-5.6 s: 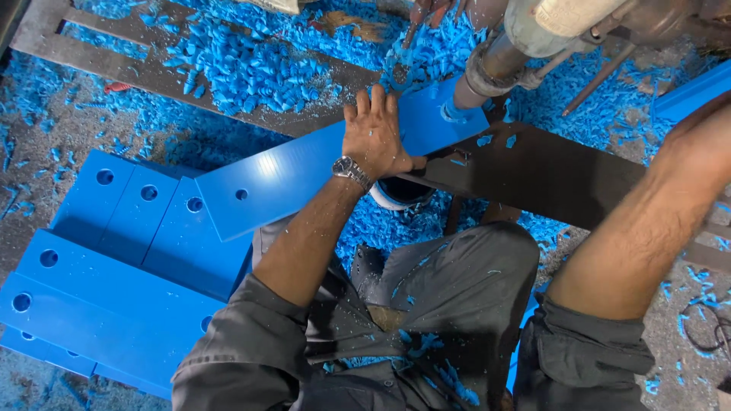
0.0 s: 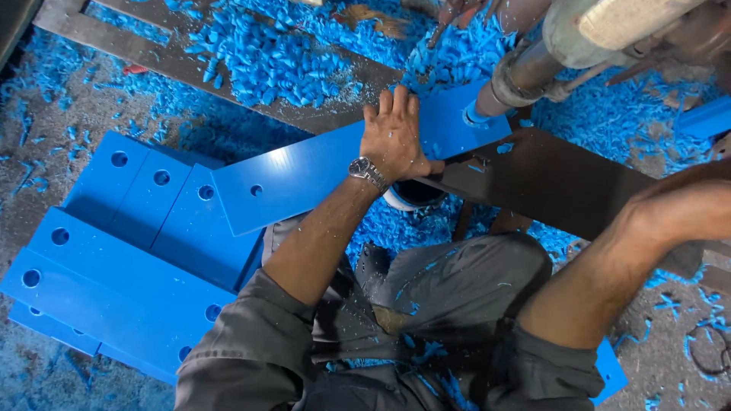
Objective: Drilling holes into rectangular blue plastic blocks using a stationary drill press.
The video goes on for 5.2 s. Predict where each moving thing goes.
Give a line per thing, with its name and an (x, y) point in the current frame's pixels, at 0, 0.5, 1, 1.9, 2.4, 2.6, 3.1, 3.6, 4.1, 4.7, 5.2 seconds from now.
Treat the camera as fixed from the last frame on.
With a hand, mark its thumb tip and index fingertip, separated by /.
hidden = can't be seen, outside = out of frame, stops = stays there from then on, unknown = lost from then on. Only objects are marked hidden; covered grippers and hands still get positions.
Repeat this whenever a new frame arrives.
long blue plastic block with two holes: (359, 158) (367, 160) (364, 165) (387, 281) (404, 295) (404, 294) (410, 297) (407, 298) (404, 295) (409, 294) (402, 296)
left hand: (436, 175)/(408, 108) (438, 179)/(410, 113) (439, 183)/(411, 114) (458, 316)/(456, 245) (475, 330)/(474, 260) (478, 331)/(474, 262) (478, 329)/(476, 260) (488, 339)/(485, 255) (486, 333)/(484, 253) (489, 334)/(487, 254) outside

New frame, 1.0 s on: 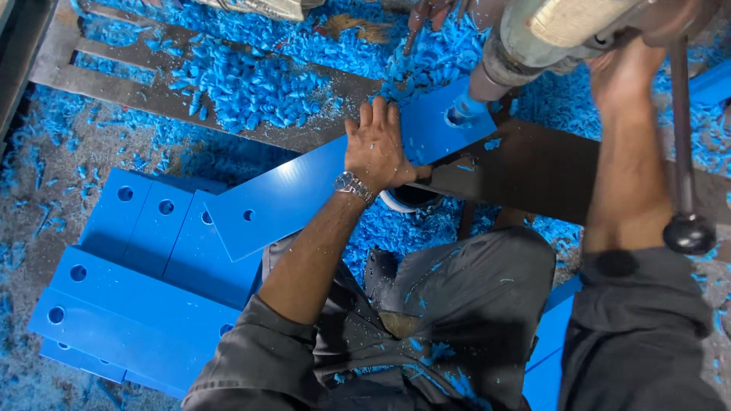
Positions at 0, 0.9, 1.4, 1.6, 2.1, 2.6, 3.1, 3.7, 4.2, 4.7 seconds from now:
long blue plastic block with two holes: (347, 168) (382, 283) (401, 295) stops
left hand: (425, 177)/(389, 111) (457, 310)/(448, 240) (476, 323)/(467, 253) (478, 323)/(468, 255) (479, 321)/(469, 253) (489, 330)/(478, 247) (486, 324)/(477, 245) (490, 325)/(479, 246) outside/(559, 397) (485, 318)/(485, 259)

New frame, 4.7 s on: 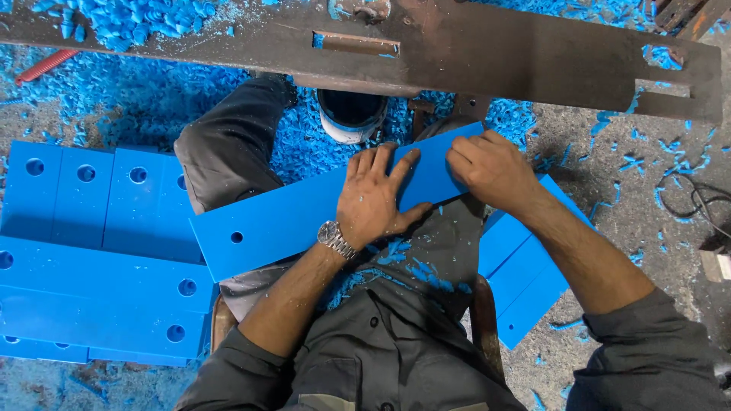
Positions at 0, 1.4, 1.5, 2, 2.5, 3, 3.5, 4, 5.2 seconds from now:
long blue plastic block with two holes: (343, 203) (340, 198) (345, 198) (344, 198) (346, 196) (348, 198) (346, 197) (233, 168) (252, 161)
left hand: (424, 207)/(413, 148) (381, 217)/(389, 218) (383, 217)/(390, 219) (384, 217)/(392, 220) (383, 216)/(391, 216) (381, 214)/(386, 211) (373, 212)/(373, 206) (291, 186)/(285, 165) (336, 157)/(283, 73)
right hand: (460, 169)/(461, 162) (503, 141)/(507, 132) (493, 152)/(493, 139) (484, 178)/(466, 168) (472, 123)/(474, 110) (468, 147)/(471, 137) (437, 122)/(453, 114) (361, 171)/(382, 143) (282, 186)/(287, 160)

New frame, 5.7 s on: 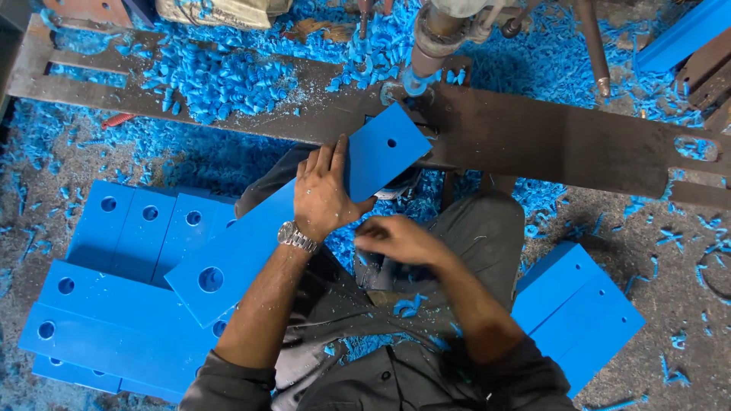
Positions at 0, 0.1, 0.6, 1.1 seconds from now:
long blue plastic block with two holes: (297, 210) (297, 210) (297, 211) (313, 197)
drill press metal feed handle: (594, 46) (594, 46) (604, 23) (555, 33)
left hand: (369, 202)/(340, 135) (373, 203)/(341, 135) (373, 202)/(343, 135) (385, 187)/(355, 119)
right hand: (360, 242)/(358, 234) (420, 194)/(424, 183) outside (531, 55)/(527, 89)

